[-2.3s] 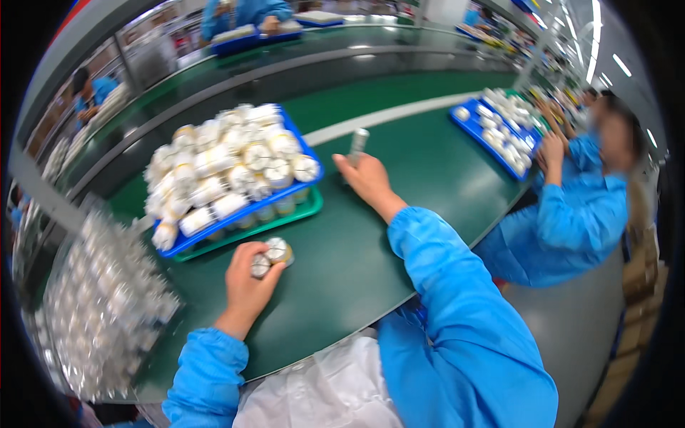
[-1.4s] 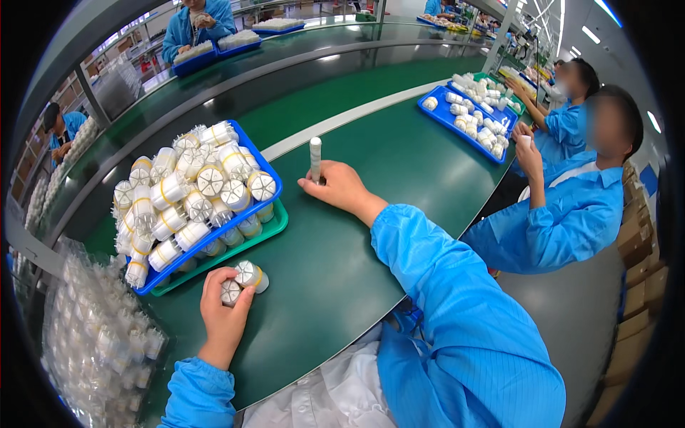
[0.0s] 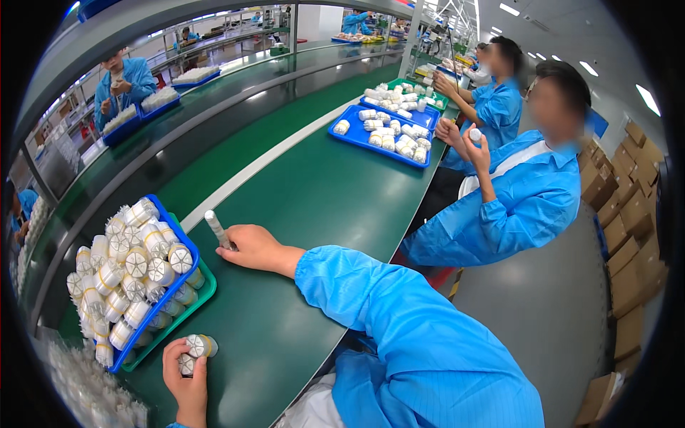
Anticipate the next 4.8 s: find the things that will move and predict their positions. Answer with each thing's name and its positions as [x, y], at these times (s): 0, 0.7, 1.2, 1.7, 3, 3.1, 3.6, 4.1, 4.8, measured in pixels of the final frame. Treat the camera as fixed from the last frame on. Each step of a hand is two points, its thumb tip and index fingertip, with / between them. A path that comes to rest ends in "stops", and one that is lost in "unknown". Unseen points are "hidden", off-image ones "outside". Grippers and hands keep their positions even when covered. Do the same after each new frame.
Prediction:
tape-wrapped metal hand tool: [219, 232] [226, 241] [224, 236] [222, 236] [216, 250] [215, 249] [210, 248] stops
white bundle with yellow rubber band: [187, 364] [192, 370] [192, 368] hidden [199, 372] [194, 371] [192, 369] [198, 376] [198, 370]
right hand: [221, 251]/[231, 248] [224, 257]/[236, 253] [223, 255]/[234, 252] [222, 257]/[233, 252] [218, 268]/[228, 264] [217, 268]/[227, 263] [215, 270]/[224, 264] [214, 278]/[224, 273] [215, 276]/[226, 270]

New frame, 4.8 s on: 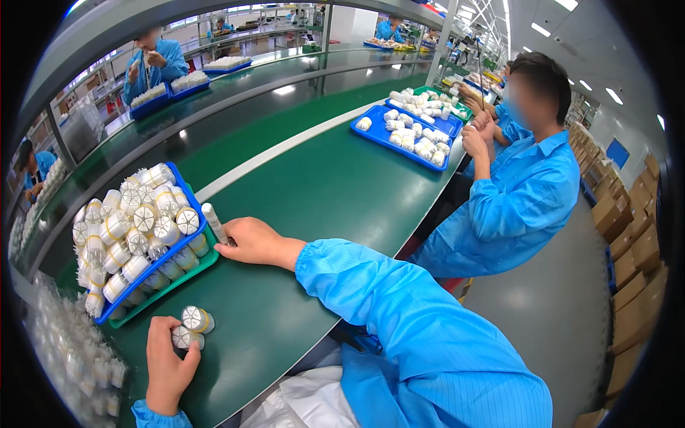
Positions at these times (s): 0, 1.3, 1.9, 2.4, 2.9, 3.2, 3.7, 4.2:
tape-wrapped metal hand tool: [216, 226] [243, 325] [205, 335] [192, 323] [216, 299] [216, 297] [226, 312] [223, 312]
white bundle with yellow rubber band: [184, 337] [203, 362] [199, 361] [195, 358] [197, 348] [209, 352] stops
left hand: [193, 349]/[174, 325] [223, 373]/[195, 347] [215, 371]/[201, 347] [211, 368]/[197, 339] [215, 358]/[190, 331] [226, 365]/[201, 336] [231, 367]/[203, 338] [232, 366]/[204, 338]
right hand: [219, 249]/[230, 245] [213, 349]/[217, 341] [216, 357]/[211, 341] [207, 348]/[204, 333] [211, 326]/[211, 320] [206, 335]/[200, 327] [203, 337]/[209, 331] [203, 336]/[203, 336]

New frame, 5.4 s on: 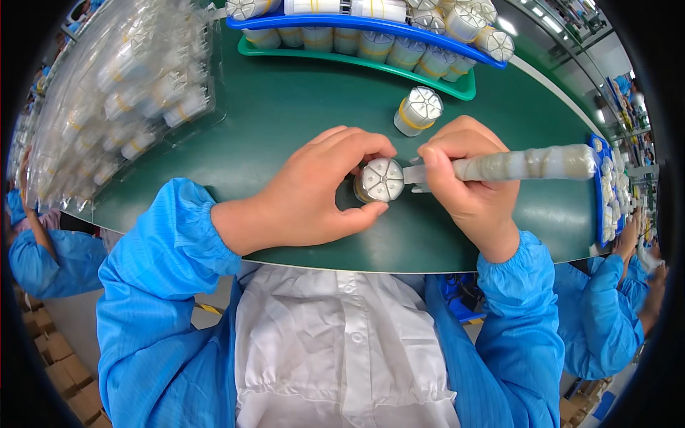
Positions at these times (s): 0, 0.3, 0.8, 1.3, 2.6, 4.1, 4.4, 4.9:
tape-wrapped metal hand tool: [501, 167] [486, 180] [495, 169] [499, 167] [517, 123] [508, 133] [512, 134] [505, 137]
white bundle with yellow rubber band: [380, 181] [382, 185] [385, 182] [387, 184] [298, 95] stops
white bundle with yellow rubber band: [418, 111] [418, 111] [418, 111] [418, 111] [411, 141] [415, 153] stops
left hand: [373, 209]/[391, 153] [376, 209]/[397, 155] [373, 208]/[398, 154] [377, 211]/[399, 149] [417, 166]/[422, 101] [410, 173]/[431, 122] [404, 170]/[421, 116] [405, 172]/[422, 114]
right hand: [414, 156]/[425, 158] [405, 163]/[415, 166] [412, 159]/[422, 162] [418, 155]/[428, 160] [457, 107]/[460, 118] [445, 125]/[451, 135] stops

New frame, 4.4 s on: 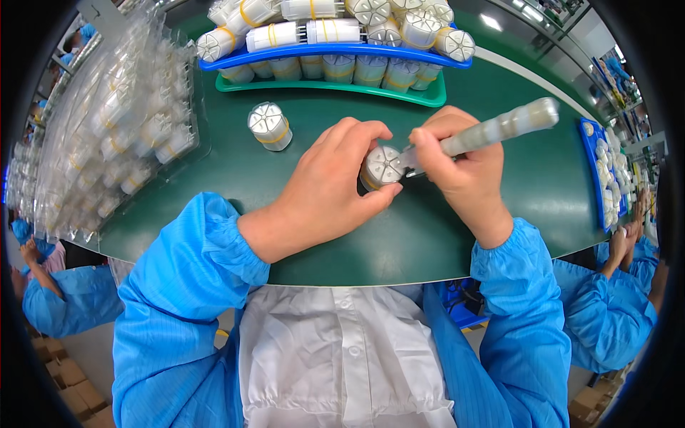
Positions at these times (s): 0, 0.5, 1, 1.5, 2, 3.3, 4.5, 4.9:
tape-wrapped metal hand tool: [482, 135] [474, 138] [473, 140] [463, 137] [449, 139] [437, 149] [433, 150] [475, 125]
white bundle with yellow rubber band: [383, 167] [385, 169] [384, 172] [248, 169] [264, 167] hidden hidden hidden
white bundle with yellow rubber band: [217, 44] [217, 44] [217, 44] [217, 44] [217, 44] [217, 44] [216, 43] [365, 167]
left hand: [380, 185]/[388, 130] [380, 187]/[389, 129] [386, 193]/[391, 138] [264, 183]/[248, 134] [284, 129]/[261, 95] [140, 1]/outside [221, 48]/[206, 26] [371, 189]/[372, 128]
right hand: [412, 137]/[418, 145] [410, 139]/[417, 146] [407, 142]/[413, 147] [405, 138]/[415, 146] [403, 141]/[417, 148] [398, 148]/[410, 153] [391, 149]/[406, 154] [410, 128]/[416, 134]

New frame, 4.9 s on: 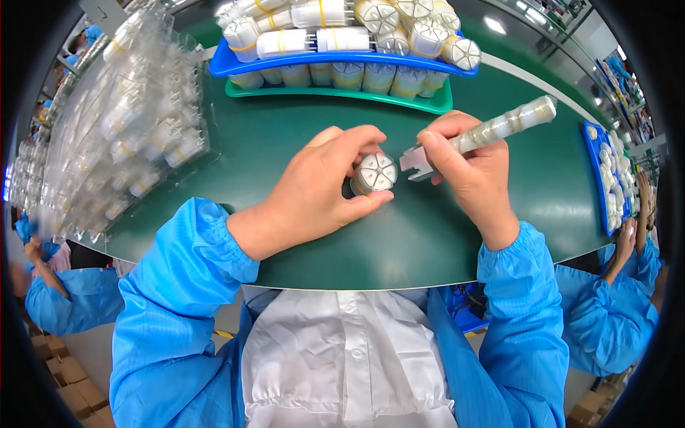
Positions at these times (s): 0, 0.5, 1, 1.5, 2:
tape-wrapped metal hand tool: [482, 135] [472, 154] [477, 147] [487, 141] [489, 142]
left hand: [380, 196]/[382, 137] [387, 205]/[390, 157] [384, 198]/[390, 143] stops
right hand: [419, 137]/[424, 143] [403, 157]/[412, 163] [409, 151]/[417, 155] [419, 141]/[425, 149] [417, 146]/[423, 150]

